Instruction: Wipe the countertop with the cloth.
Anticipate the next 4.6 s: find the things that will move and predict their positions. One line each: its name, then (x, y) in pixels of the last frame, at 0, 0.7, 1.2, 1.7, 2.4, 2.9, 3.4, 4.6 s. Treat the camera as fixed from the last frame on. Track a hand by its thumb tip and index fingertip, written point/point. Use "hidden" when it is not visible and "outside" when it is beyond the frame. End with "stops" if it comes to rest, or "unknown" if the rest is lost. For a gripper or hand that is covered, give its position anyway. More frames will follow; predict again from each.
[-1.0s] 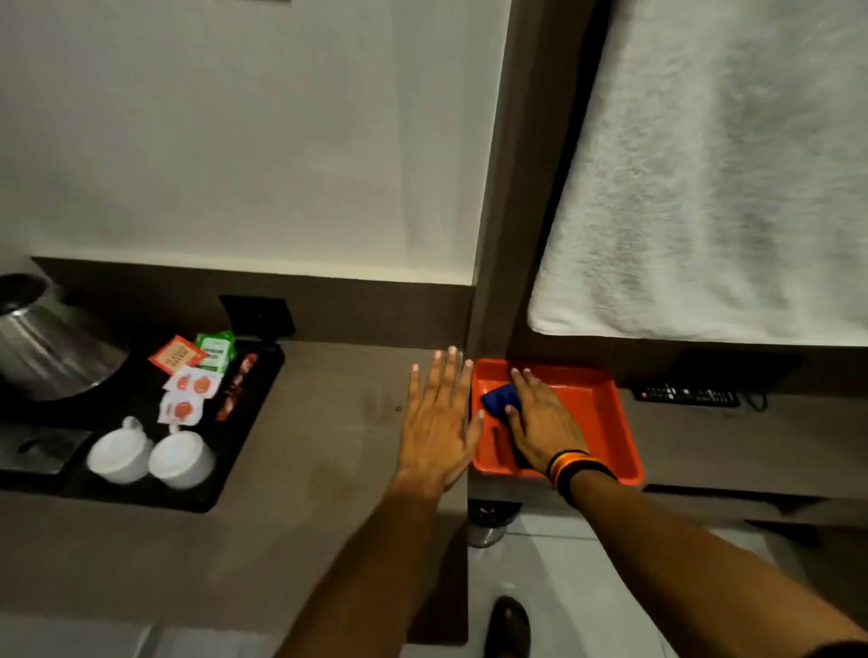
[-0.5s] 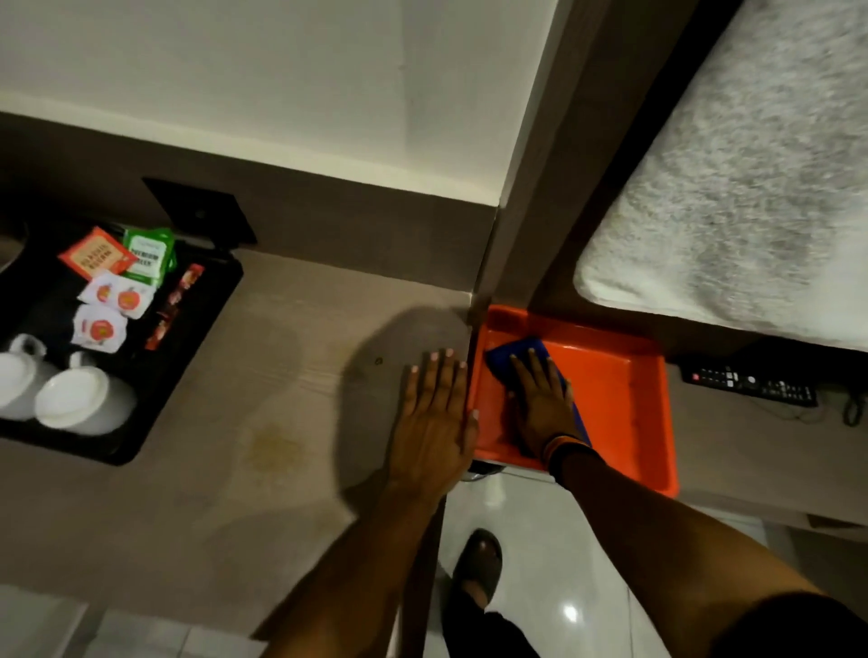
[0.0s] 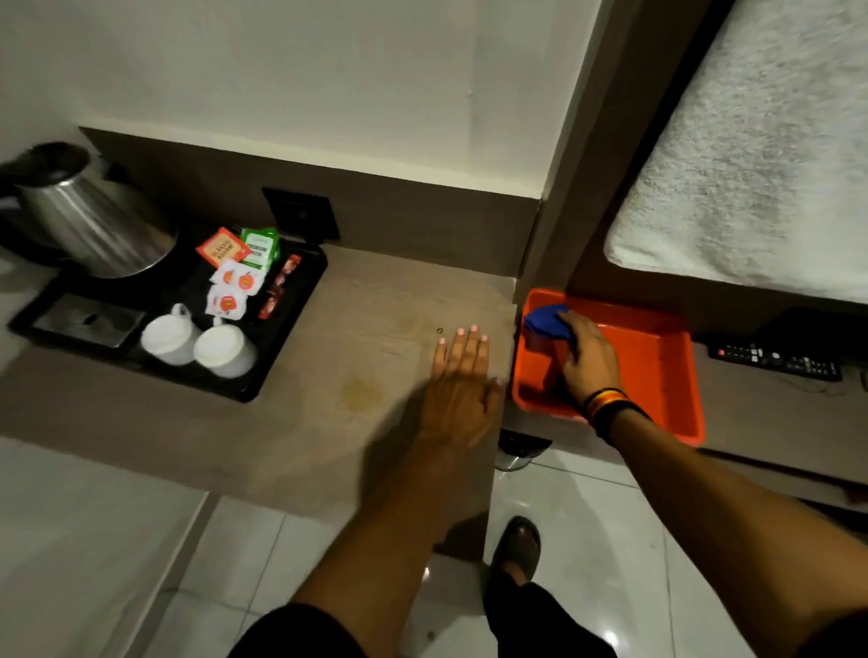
blue cloth: (551, 330) (449, 446) (421, 436) (386, 443) (388, 470) (399, 416) (426, 415) (400, 378)
left hand: (498, 381)/(484, 339) (305, 455)/(285, 420) (307, 454)/(285, 417) (301, 456)/(286, 419) (292, 425)/(286, 390) (297, 424)/(288, 388) (297, 406)/(294, 372) (305, 394)/(305, 356)
right hand: (580, 362)/(564, 320) (416, 440)/(424, 400) (398, 436)/(388, 399) (357, 444)/(343, 409) (368, 475)/(344, 449) (375, 411)/(364, 383) (405, 410)/(394, 378) (383, 386)/(363, 351)

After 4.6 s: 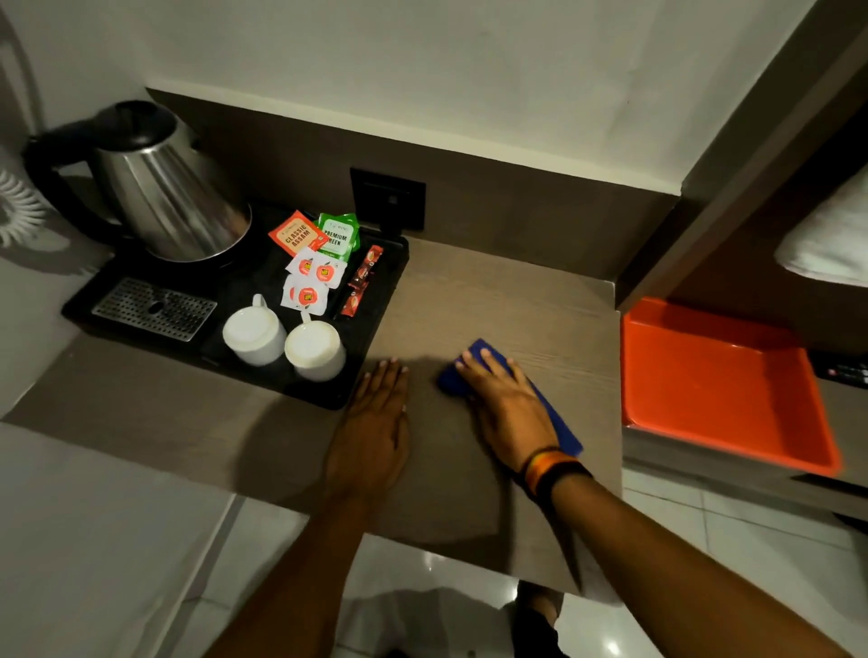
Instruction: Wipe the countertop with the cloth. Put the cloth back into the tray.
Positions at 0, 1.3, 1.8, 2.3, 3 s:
blue cloth: (505, 391) (507, 347) (482, 413) (496, 439) (659, 406)
left hand: (402, 405)/(400, 362) (399, 404)/(398, 361) (373, 443)/(381, 393) (371, 445)/(378, 403) (514, 410)/(512, 355)
right hand: (484, 398)/(463, 358) (483, 337)/(476, 303) (455, 405)/(438, 368) (469, 438)/(445, 402) (678, 406)/(668, 367)

